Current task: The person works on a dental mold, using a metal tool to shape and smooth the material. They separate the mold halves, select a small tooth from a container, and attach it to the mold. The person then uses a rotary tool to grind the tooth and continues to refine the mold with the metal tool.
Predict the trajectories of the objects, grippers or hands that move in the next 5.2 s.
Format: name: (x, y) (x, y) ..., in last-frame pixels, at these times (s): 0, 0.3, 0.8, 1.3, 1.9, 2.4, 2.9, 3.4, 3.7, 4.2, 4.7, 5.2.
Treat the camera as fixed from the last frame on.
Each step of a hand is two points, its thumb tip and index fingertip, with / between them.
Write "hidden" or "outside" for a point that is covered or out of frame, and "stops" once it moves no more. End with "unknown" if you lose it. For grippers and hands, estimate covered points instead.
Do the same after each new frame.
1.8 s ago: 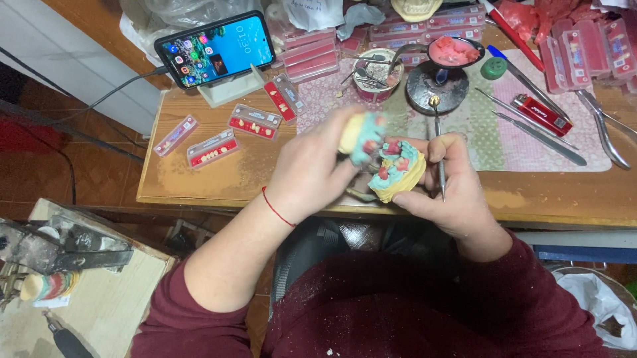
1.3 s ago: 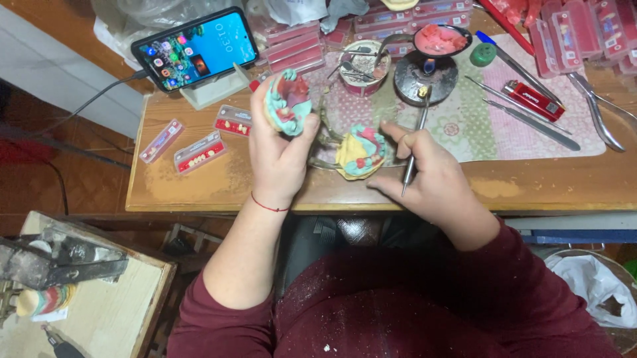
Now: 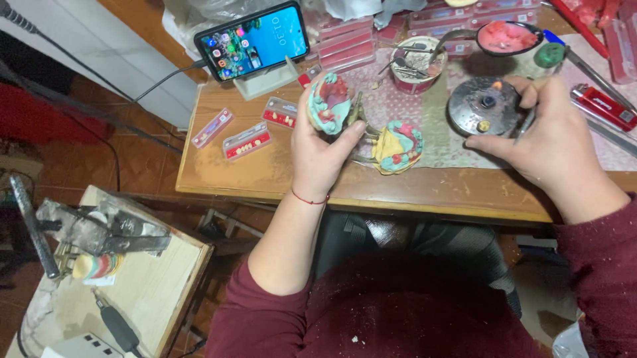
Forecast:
teal and yellow dental mold on hinged articulator: (363, 129) (364, 127) (369, 131) (368, 129) (361, 126) (363, 125) (368, 126) (368, 127) (370, 127) (371, 127) (375, 125) (376, 125)
metal wax carving tool: (525, 123) (532, 129) (556, 133) (560, 137) (553, 136) (552, 138) (451, 164) (446, 162) (448, 162) (533, 153) (441, 212) (425, 199)
left hand: (364, 126)/(327, 75) (363, 121)/(326, 71) (366, 125)/(331, 68) (369, 135)/(327, 67) (365, 137)/(318, 82) (358, 139)/(320, 87) (338, 122)/(332, 74) (345, 124)/(333, 75) (365, 173)/(356, 158) (394, 176)/(389, 153) stops
right hand: (471, 145)/(529, 98) (477, 147)/(541, 110) (554, 120)/(536, 108) (567, 125)/(541, 119) (567, 128)/(535, 129) (563, 131)/(535, 129) (431, 182)/(443, 173) (428, 182)/(437, 169) (430, 182)/(436, 164) (532, 147)/(516, 125) (436, 204)/(436, 196) (431, 212)/(417, 199)

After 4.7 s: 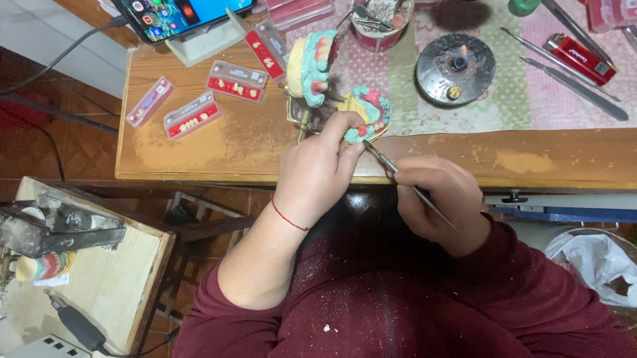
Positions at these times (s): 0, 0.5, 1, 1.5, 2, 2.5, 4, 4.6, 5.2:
metal wax carving tool: (410, 185) (393, 173) (392, 173) (390, 172) (417, 166) (388, 125) outside (540, 94) (528, 102)
left hand: (360, 146)/(355, 122) (360, 145)/(356, 123) (360, 144)/(359, 122) (360, 145)/(360, 121) (361, 135)/(359, 126) (351, 127)/(353, 125) (351, 145)/(349, 114) (346, 152)/(343, 126) (328, 169)/(325, 161)
right hand: (405, 177)/(405, 168) (400, 186)/(385, 173) (392, 190)/(378, 173) (386, 188)/(371, 169) (413, 157)/(393, 153) (358, 130)/(376, 124) outside (540, 97)/(546, 91) (543, 122)/(542, 119)

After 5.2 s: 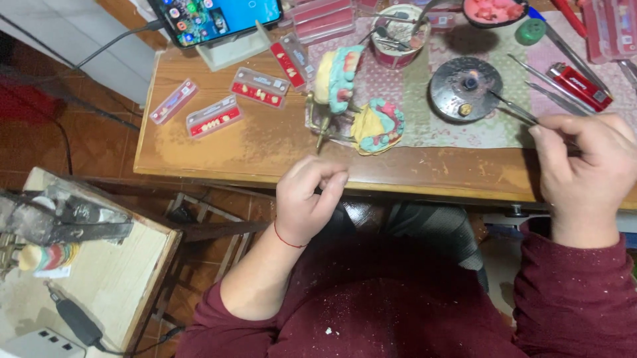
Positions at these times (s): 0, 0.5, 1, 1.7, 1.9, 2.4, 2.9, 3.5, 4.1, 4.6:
clear case with red strip and a few teeth: (260, 87) (260, 87) (260, 87) (250, 81) (255, 99) (261, 112) (262, 112) stops
clear case with red strip and row of teeth: (214, 117) (214, 117) (214, 117) (210, 111) (205, 112) (197, 105) (198, 112) (199, 119) (199, 120) (209, 120)
small artificial tooth: hidden hidden hidden hidden hidden (251, 124) (252, 126) (256, 127) (255, 129) (261, 173)
left hand: (341, 173)/(340, 165) (234, 193)/(240, 192) (169, 183)/(164, 168) (234, 153)/(216, 116) (230, 150)/(210, 116) (253, 134)/(249, 115) (256, 133)/(247, 123) (260, 137)/(251, 127) (258, 138)/(250, 128) (264, 177)/(246, 171)
right hand: (547, 141)/(546, 138) (520, 166)/(504, 173) (311, 219)/(309, 192) (233, 163)/(259, 129) (248, 169)/(269, 139) (270, 171)/(282, 152) (266, 167)/(278, 150) (268, 169)/(277, 148) (265, 168)/(276, 150) (275, 178)/(265, 164)

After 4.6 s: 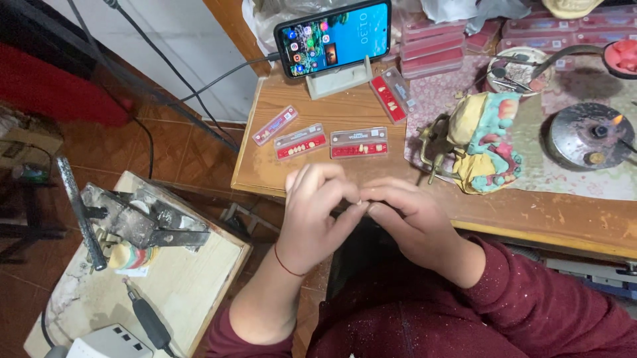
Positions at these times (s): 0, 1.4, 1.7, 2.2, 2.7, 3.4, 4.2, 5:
teal and yellow dental mold on hinged articulator: (480, 142) (480, 142) (480, 142) (487, 143) (490, 143) (496, 144) (482, 147) (482, 147)
small artificial tooth: (362, 202) (439, 266) (478, 237) (490, 180) (492, 181) (493, 182) hidden (384, 256)
left hand: (367, 207)/(353, 200) (435, 273)/(432, 262) (467, 247)/(468, 231) (479, 211)/(478, 170) (477, 210)/(479, 167) (477, 208)/(477, 167) (480, 217)/(480, 179) (381, 270)/(380, 257)
right hand: (373, 208)/(363, 192) (450, 282)/(447, 271) (489, 241)/(497, 231) (489, 189)/(489, 178) (488, 189)/(486, 178) (488, 193)/(485, 179) (532, 201)/(535, 196) (390, 259)/(398, 255)

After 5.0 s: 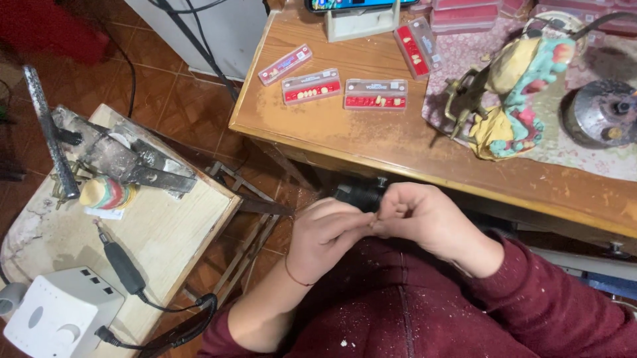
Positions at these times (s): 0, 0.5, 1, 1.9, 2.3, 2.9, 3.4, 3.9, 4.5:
small artificial tooth: (374, 219) (296, 255) hidden hidden hidden hidden (255, 266) (256, 277) (259, 274)
dark rotary grinding handpiece: (120, 263) (120, 263) (125, 273) (238, 227) (260, 223) (261, 238) (252, 287) (247, 293) (250, 289)
left hand: (370, 231)/(371, 217) (293, 257)/(288, 253) (179, 259)/(182, 261) (146, 289)/(148, 292) (139, 281)/(142, 282) (166, 263)/(161, 259) (259, 266)/(251, 260) (259, 280)/(253, 275) (260, 279)/(256, 272)
right hand: (379, 224)/(387, 221) (301, 257)/(302, 252) (260, 274)/(241, 265) (242, 219)/(241, 218) (253, 212)/(260, 219) (264, 236)/(246, 211) (264, 277)/(274, 266) (264, 284)/(280, 266) (266, 280)/(287, 263)

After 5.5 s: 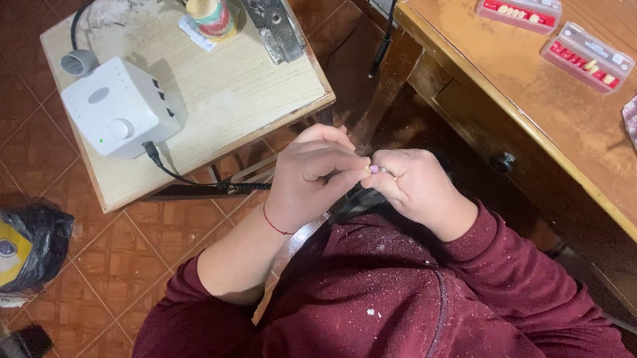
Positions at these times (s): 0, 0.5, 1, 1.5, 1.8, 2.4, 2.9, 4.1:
right hand: (360, 180)/(377, 178) (361, 180)/(383, 176) (365, 177)/(363, 179) (366, 176)/(372, 180) (363, 179)/(382, 178) (363, 178)/(378, 178) (360, 184)/(377, 182) (362, 180)/(362, 179)

